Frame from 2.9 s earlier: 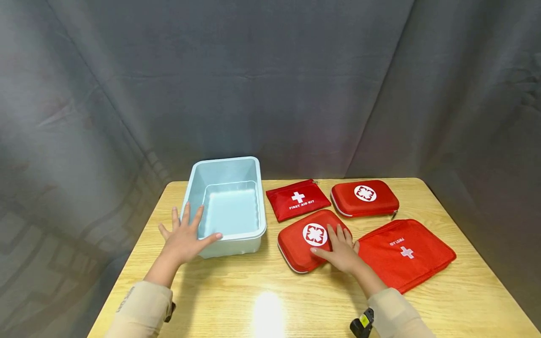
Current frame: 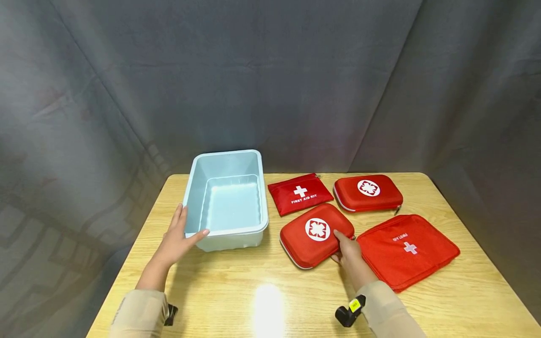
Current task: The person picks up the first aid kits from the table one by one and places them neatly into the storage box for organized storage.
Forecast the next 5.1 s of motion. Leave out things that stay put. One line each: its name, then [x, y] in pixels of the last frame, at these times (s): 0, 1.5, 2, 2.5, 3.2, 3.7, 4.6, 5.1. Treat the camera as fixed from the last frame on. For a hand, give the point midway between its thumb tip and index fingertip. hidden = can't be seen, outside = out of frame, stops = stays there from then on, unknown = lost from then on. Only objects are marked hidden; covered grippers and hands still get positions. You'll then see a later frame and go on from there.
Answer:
red hard-shell first aid case: [316, 235] [315, 235] [314, 235] [314, 235] [313, 223] [312, 218] [310, 208] [304, 203]
right hand: [342, 236] [341, 234] [336, 230] [337, 233] [339, 223] [339, 218] [339, 210] [333, 206]

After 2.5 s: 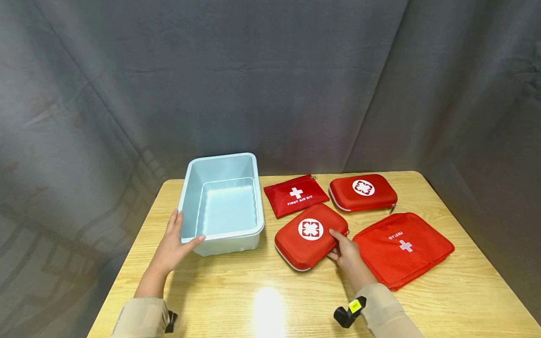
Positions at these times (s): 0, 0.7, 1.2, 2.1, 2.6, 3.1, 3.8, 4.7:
red hard-shell first aid case: [310, 236] [309, 224] [308, 218] [305, 209] [299, 205] [287, 203] [271, 195] [260, 186]
right hand: [334, 233] [335, 223] [335, 218] [334, 210] [328, 206] [315, 203] [299, 192] [289, 184]

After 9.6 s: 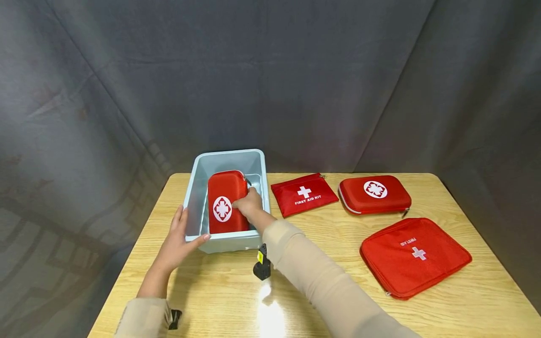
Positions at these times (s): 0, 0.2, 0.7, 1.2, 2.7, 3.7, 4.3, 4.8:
right hand: [240, 200] [239, 202] [242, 204] [246, 206] [242, 209] [240, 225] [231, 213] [232, 204]

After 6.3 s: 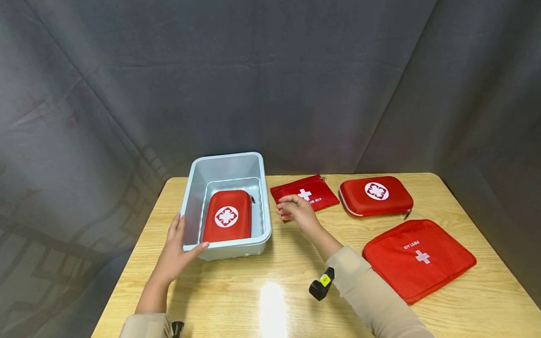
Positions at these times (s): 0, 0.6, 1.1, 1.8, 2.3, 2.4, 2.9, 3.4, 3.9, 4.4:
right hand: [284, 204] [309, 208] [322, 210] [329, 205] [325, 205] [325, 206] [324, 207] [321, 204] [328, 200] [331, 196]

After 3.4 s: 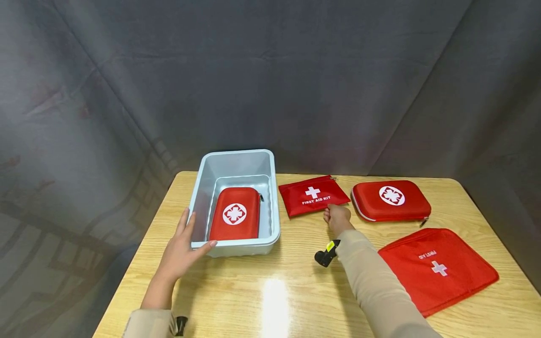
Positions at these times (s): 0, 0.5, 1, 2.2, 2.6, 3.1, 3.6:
small red first aid kit pouch: [314, 195] [316, 196] [318, 196] [323, 188] [324, 178] [312, 175] [295, 178]
right hand: [331, 206] [340, 202] [343, 199] [353, 190] [355, 181] [346, 177] [330, 176]

